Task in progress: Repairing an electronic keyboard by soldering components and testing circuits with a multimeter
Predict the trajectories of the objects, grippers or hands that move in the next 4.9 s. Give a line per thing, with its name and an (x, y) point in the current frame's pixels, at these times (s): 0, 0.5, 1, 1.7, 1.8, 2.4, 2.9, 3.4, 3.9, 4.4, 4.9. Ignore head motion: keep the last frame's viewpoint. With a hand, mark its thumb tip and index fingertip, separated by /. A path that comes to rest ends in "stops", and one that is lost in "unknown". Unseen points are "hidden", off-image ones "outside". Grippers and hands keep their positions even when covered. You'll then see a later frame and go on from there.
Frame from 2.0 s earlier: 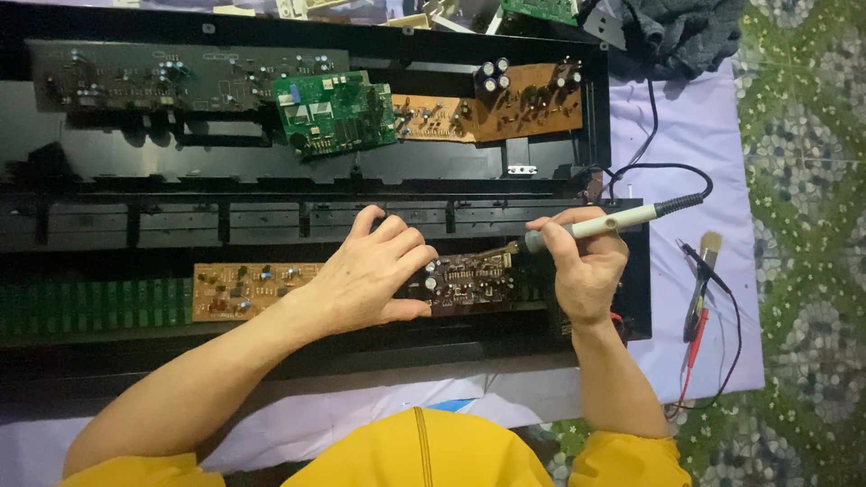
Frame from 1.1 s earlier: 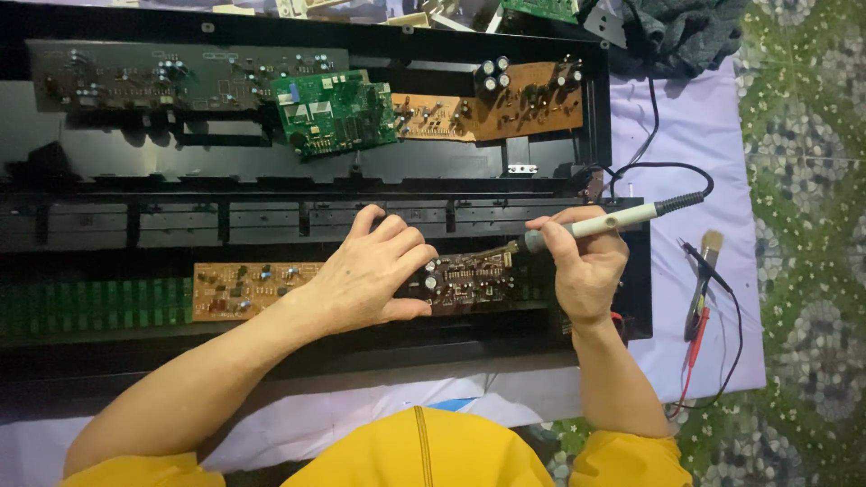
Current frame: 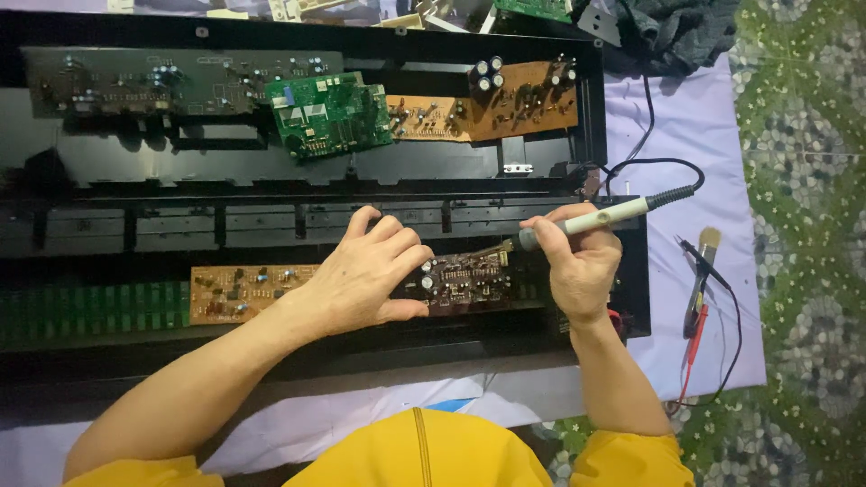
right hand: (535, 222)/(539, 231) (535, 221)/(540, 231) (533, 224)/(540, 231) (550, 217)/(553, 231) (554, 217)/(557, 231) (550, 217)/(552, 233) stops

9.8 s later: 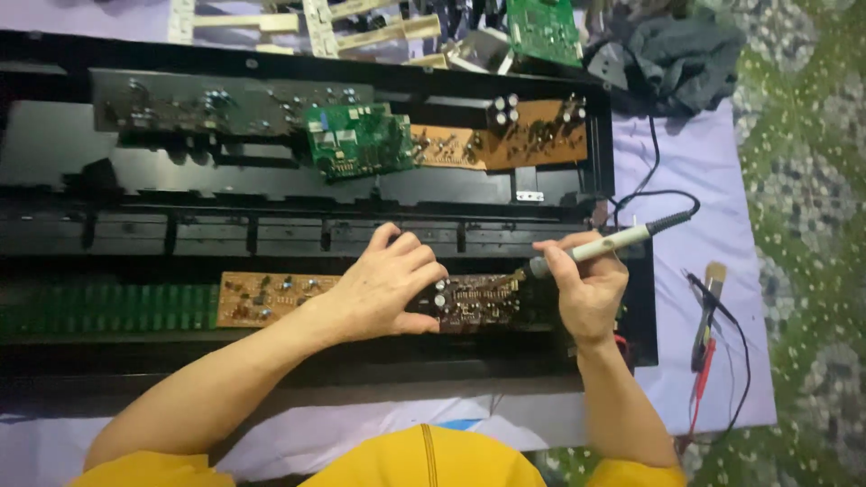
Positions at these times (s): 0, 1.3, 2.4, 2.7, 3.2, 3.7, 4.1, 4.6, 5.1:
white-handled soldering iron: (594, 248) (582, 238) (580, 236) (579, 237) (581, 239) (582, 238) (575, 239) stops
left hand: (438, 331)/(431, 278) (434, 328)/(423, 274) (434, 327)/(424, 273) (435, 329)/(425, 273) (437, 329)/(426, 273) (438, 329)/(424, 273) (435, 327)/(425, 273) (436, 326)/(426, 272) (437, 340)/(445, 252)
right hand: (549, 251)/(552, 262) (534, 246)/(536, 251) (530, 244)/(535, 248) (531, 243)/(533, 246) (532, 242)/(534, 247) (533, 244)/(535, 251) (529, 245)/(532, 250) (528, 247)/(530, 246) (519, 248)/(523, 245)

